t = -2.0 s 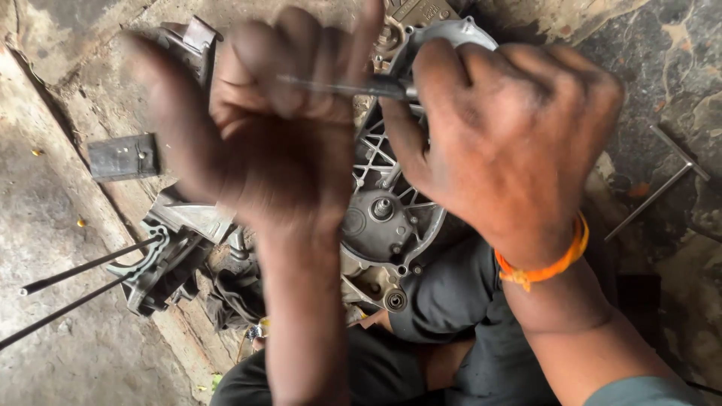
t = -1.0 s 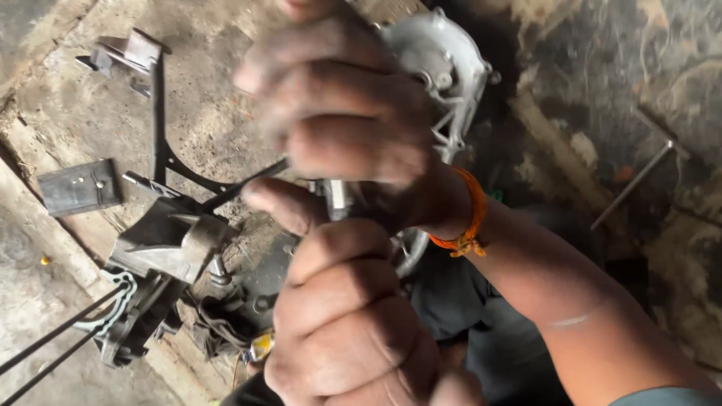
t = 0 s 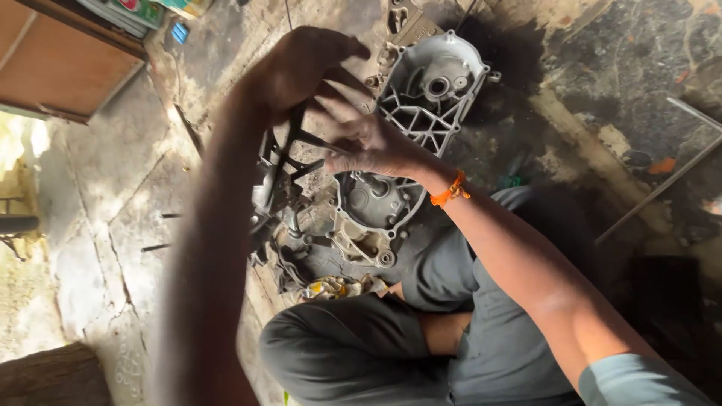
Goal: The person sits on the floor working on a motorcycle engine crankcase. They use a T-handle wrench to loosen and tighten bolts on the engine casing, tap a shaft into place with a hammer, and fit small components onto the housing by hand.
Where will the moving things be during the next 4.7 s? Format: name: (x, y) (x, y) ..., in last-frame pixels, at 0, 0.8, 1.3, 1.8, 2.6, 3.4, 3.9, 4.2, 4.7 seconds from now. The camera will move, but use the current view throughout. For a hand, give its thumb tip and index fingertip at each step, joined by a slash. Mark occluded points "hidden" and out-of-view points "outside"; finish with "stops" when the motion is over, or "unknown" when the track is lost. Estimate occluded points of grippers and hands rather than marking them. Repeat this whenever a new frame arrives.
T-handle wrench with black grip: (296, 122) (331, 102) (329, 115) (316, 122) (342, 101) (311, 123) (300, 125) (306, 129) (291, 128)
black smartphone: (668, 295) (668, 295) (668, 295) (668, 295) (668, 295) (668, 295) (668, 295) (596, 282) (596, 278)
left hand: (350, 47)/(366, 55) (353, 156)/(350, 144) (355, 150)/(357, 149) (354, 154)/(351, 151) (362, 155)/(351, 149) (319, 134)/(319, 115) (320, 117)/(317, 111) (306, 115)/(305, 97) (278, 114)/(280, 107)
right hand: (329, 166)/(329, 163) (331, 133)/(323, 126) (322, 132)/(311, 107) (321, 141)/(315, 130) (333, 128)/(325, 115) (328, 152)/(319, 130) (542, 155)/(543, 144) (582, 278)/(625, 261) (569, 284)/(643, 269)

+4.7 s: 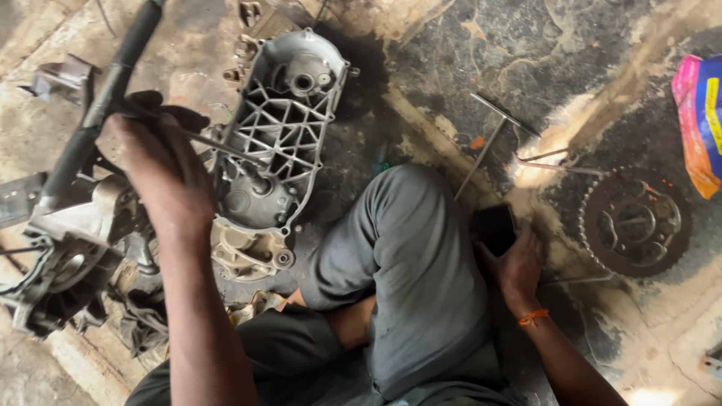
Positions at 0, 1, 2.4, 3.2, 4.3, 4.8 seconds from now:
T-handle wrench with black grip: (180, 132) (163, 142) (234, 110) (221, 87) (235, 108) (234, 86)
black smartphone: (496, 235) (513, 247) stops
left hand: (158, 115)/(160, 106) (181, 109)/(136, 103) (190, 78)/(172, 91) (174, 40)/(181, 22) (219, 31)/(209, 29) (167, 7)/(199, 19)
right hand: (478, 245)/(526, 218) (273, 201)/(271, 176) (296, 195)/(297, 179) (302, 191)/(301, 177) (309, 188)/(306, 181) (308, 187)/(306, 183)

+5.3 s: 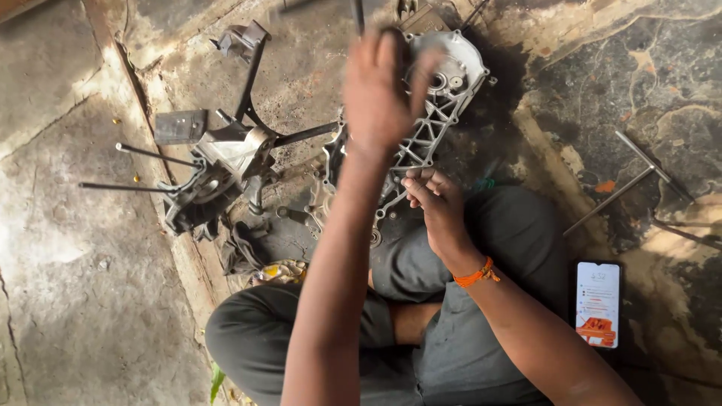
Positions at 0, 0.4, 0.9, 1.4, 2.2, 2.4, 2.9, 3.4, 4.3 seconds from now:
T-handle wrench with black grip: (358, 14) (358, 14) (358, 14) (358, 14) (372, 29) (378, 14) (433, 81) (538, 53) (468, 66)
ribbed aluminium engine crankcase: (408, 138) (408, 138) (385, 141) (378, 157) (371, 159) (371, 157) (376, 154) (373, 151) (371, 146)
left hand: (436, 55)/(401, 47) (358, 146)/(345, 136) (357, 182)/(339, 160) (353, 184)/(342, 165) (340, 169)/(333, 166) (340, 168)/(333, 163) (344, 167)/(335, 159) stops
right hand: (407, 182)/(405, 178) (423, 172)/(425, 164) (408, 180)/(411, 170) (353, 69)/(357, 58) (365, 47)/(370, 56) (368, 48)/(372, 55) (404, 6)/(406, 21) outside outside

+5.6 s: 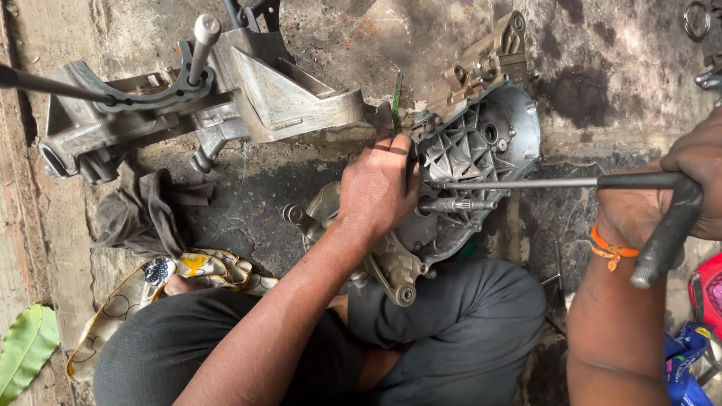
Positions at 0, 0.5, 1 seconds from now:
ribbed aluminium engine crankcase: (451, 169) (450, 172) (488, 231)
left hand: (414, 168)/(401, 153) (402, 163)/(400, 143) (411, 183)/(400, 159)

